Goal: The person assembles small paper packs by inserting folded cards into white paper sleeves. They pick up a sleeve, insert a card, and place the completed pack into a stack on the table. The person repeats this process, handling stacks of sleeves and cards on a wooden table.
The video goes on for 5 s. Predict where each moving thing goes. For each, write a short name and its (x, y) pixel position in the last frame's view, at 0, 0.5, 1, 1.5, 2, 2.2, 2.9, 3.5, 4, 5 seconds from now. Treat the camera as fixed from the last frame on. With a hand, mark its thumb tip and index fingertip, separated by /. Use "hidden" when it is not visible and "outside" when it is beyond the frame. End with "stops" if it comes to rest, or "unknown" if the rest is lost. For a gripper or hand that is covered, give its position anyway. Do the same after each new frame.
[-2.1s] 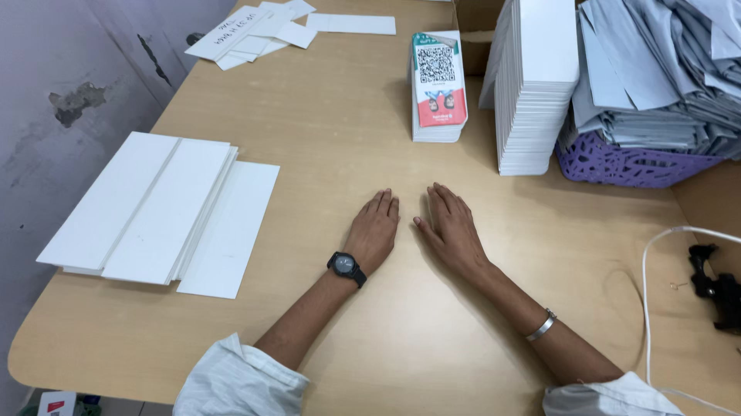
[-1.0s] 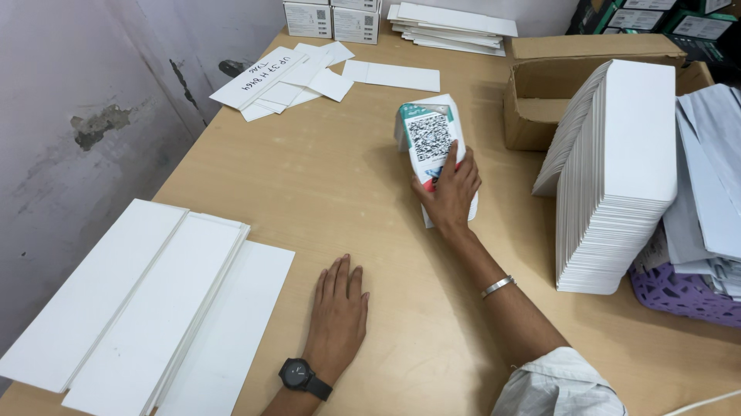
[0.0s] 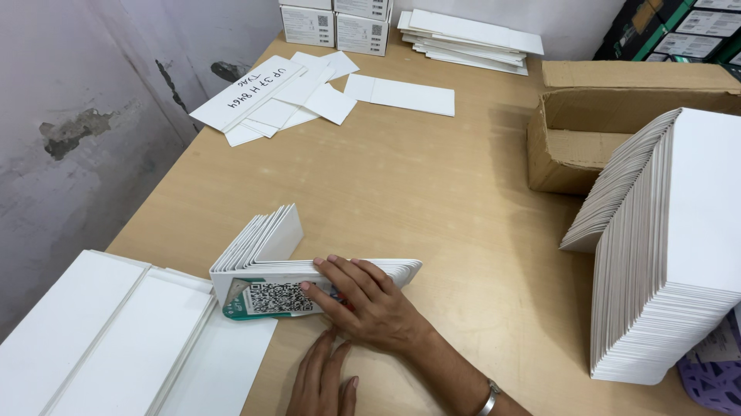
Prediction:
small stack of folded QR cards: (303, 281) (307, 286) (308, 317) (310, 327) (279, 414) outside outside (361, 346) outside outside
thick stack of white sleeves: (141, 347) (141, 347) (141, 347) (141, 347) (141, 347) (141, 347) (141, 347) (141, 347) (141, 347) outside
single white sleeve: (228, 367) (228, 367) (228, 367) (228, 367) (228, 367) (228, 367) (228, 367) (228, 367) (260, 334) (272, 415)
folded white card: hidden hidden hidden hidden (344, 269) (378, 280) (478, 395) (479, 399) outside (406, 402)
left hand: (354, 377)/(344, 344) (341, 369)/(334, 335) (330, 370)/(318, 346) (337, 374)/(338, 354) (347, 380)/(335, 341) (359, 383)/(338, 337) (368, 368)/(341, 319) (429, 296)/(403, 243) (440, 350)/(457, 323) (182, 346)/(110, 325)
right hand: (319, 308)/(306, 284) (317, 302)/(316, 277) (318, 333)/(322, 317) (312, 326)/(312, 259) (326, 325)/(342, 256) (348, 325)/(382, 263) outside/(480, 379) outside/(481, 385) outside/(490, 397) outside

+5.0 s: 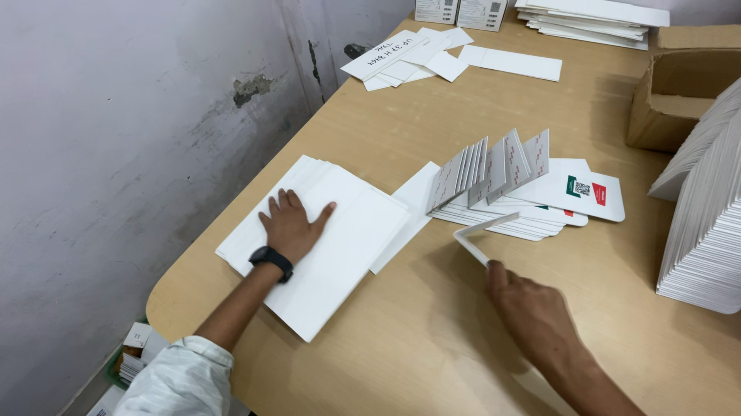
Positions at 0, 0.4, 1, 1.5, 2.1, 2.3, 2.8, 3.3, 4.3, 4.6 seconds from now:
thick stack of white sleeves: (330, 248) (458, 347) (585, 348) stops
thin stack of white sleeves: (241, 245) (241, 245) (333, 237) (455, 263) (458, 266) (475, 259) stops
folded white card: (492, 260) (517, 253) (415, 288) (559, 239) (558, 230) (508, 221) (362, 242) (222, 262) (209, 275) (209, 275)
left hand: (333, 209)/(288, 193) (505, 306)/(494, 254) (337, 212)/(314, 183) (481, 242)/(440, 205) (413, 242)/(376, 212) (432, 234)/(402, 207) (335, 251)/(338, 238) (202, 278)/(201, 268) (324, 226)/(292, 193) (459, 191)/(448, 156)
right hand: (505, 288)/(503, 276) (579, 222)/(552, 236) (455, 255)/(435, 270) (613, 228)/(591, 236) (614, 215)/(590, 220) (556, 196)/(534, 205) (400, 224)/(393, 211) (345, 275)/(339, 236) (365, 267)/(362, 234) (407, 254)/(409, 236)

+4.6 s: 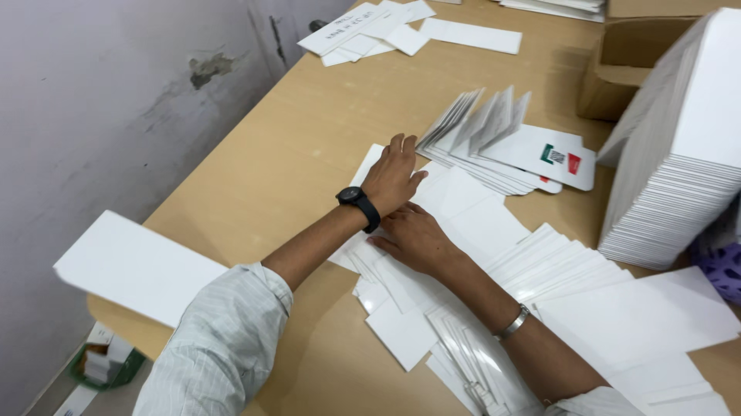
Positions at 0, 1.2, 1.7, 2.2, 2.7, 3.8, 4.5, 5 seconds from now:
small stack of folded QR cards: (504, 150) (490, 153) (431, 149) (422, 150) (394, 135) stops
tall stack of folded white cards: (674, 150) (687, 140) (678, 136) (596, 159) (532, 173) (501, 199) (503, 178) (493, 164)
thin stack of white sleeves: (452, 237) (452, 237) (411, 257) (407, 268) stops
left hand: (423, 174)/(411, 138) (407, 148)/(411, 148) (354, 147)/(351, 141) (357, 147)/(352, 141) (353, 146)/(343, 138) (429, 168)/(427, 145) (414, 239)/(404, 209) (574, 283)/(580, 239)
right hand: (372, 241)/(374, 223) (661, 122)/outside (643, 140)/outside (524, 174)/(567, 85) (505, 158)/(533, 131) (483, 180)/(530, 155) (490, 137)/(537, 119) (690, 135)/(698, 124)

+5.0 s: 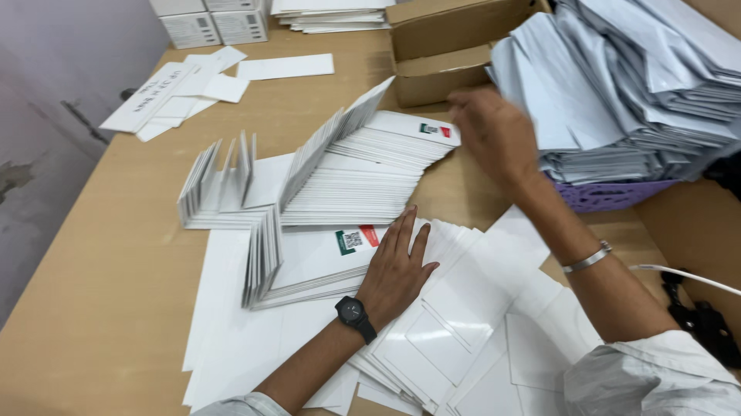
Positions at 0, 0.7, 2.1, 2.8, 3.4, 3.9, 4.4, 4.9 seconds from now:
tall stack of folded white cards: (347, 179) (347, 179) (364, 171) (364, 169) (369, 164) (365, 169) (348, 183) (348, 183)
open brown cardboard box: (452, 52) (452, 52) (447, 41) (446, 34) outside outside (445, 127) (417, 137)
purple basket of grey mailers: (619, 110) (621, 103) (582, 82) stops
left hand: (437, 263)/(425, 224) (597, 185)/(595, 181) (380, 160)/(357, 138) (378, 157)/(347, 135) (375, 159)/(346, 140) (375, 161)/(346, 141) (371, 173)/(356, 153) (291, 285)/(292, 263)
right hand: (456, 114)/(458, 103) (657, 36)/(694, 43) (427, 96)/(447, 59) (398, 74)/(399, 65) (419, 1)/outside (442, 58)/(458, 39) (511, 165)/(514, 143) (468, 182)/(468, 164)

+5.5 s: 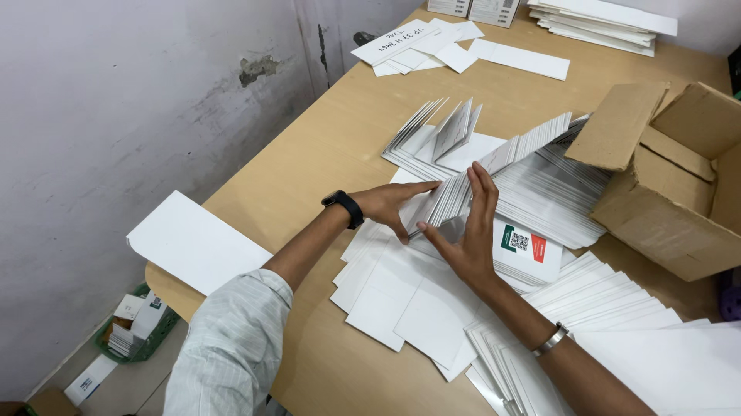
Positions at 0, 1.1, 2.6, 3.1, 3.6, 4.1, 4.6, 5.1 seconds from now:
folded white card: (197, 243) (197, 243) (215, 252) (209, 259) (207, 259) (201, 248) stops
folded white card: hidden (394, 235) (282, 201) (260, 213) (255, 212) (255, 211) (250, 200) (250, 200)
left hand: (402, 245)/(437, 182) (355, 258)/(358, 176) (207, 203)/(182, 191) (204, 205)/(177, 187) (213, 204)/(184, 186) (217, 200)/(176, 179) (423, 245)/(437, 172) (433, 241)/(452, 176)
right hand: (418, 225)/(471, 170) (445, 213)/(459, 184) (322, 211)/(314, 184) (301, 223)/(295, 195) (296, 224)/(294, 197) (297, 229)/(301, 194) (459, 219)/(475, 198) (455, 225)/(475, 196)

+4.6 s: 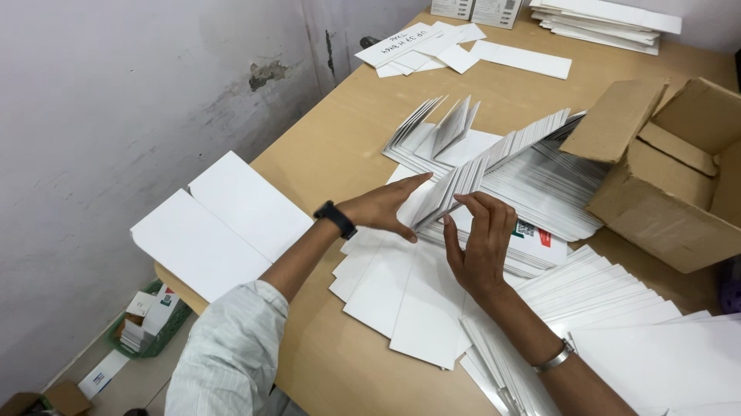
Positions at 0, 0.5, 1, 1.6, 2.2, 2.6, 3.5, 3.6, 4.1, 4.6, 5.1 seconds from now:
folded white card: hidden (432, 207) (401, 249) (376, 205) (321, 163) (299, 163) (286, 169) (286, 169) (282, 170) (289, 169) (289, 169)
left hand: (415, 243)/(428, 173) (424, 240)/(443, 176) (374, 251)/(373, 186) (305, 168)/(326, 185) (252, 174)/(245, 168) (248, 182)/(206, 169) (247, 184)/(206, 167) (247, 184)/(205, 167) (244, 183)/(200, 167) (392, 229)/(383, 175) (427, 233)/(441, 184)
right hand: (446, 216)/(461, 195) (443, 223)/(462, 193) (452, 213)/(463, 192) (383, 241)/(390, 217) (338, 213)/(348, 141) (285, 202)/(326, 150) (292, 193)/(311, 159) (291, 192)/(311, 158) (301, 183)/(312, 155) (392, 257)/(388, 235) (413, 241)/(416, 219)

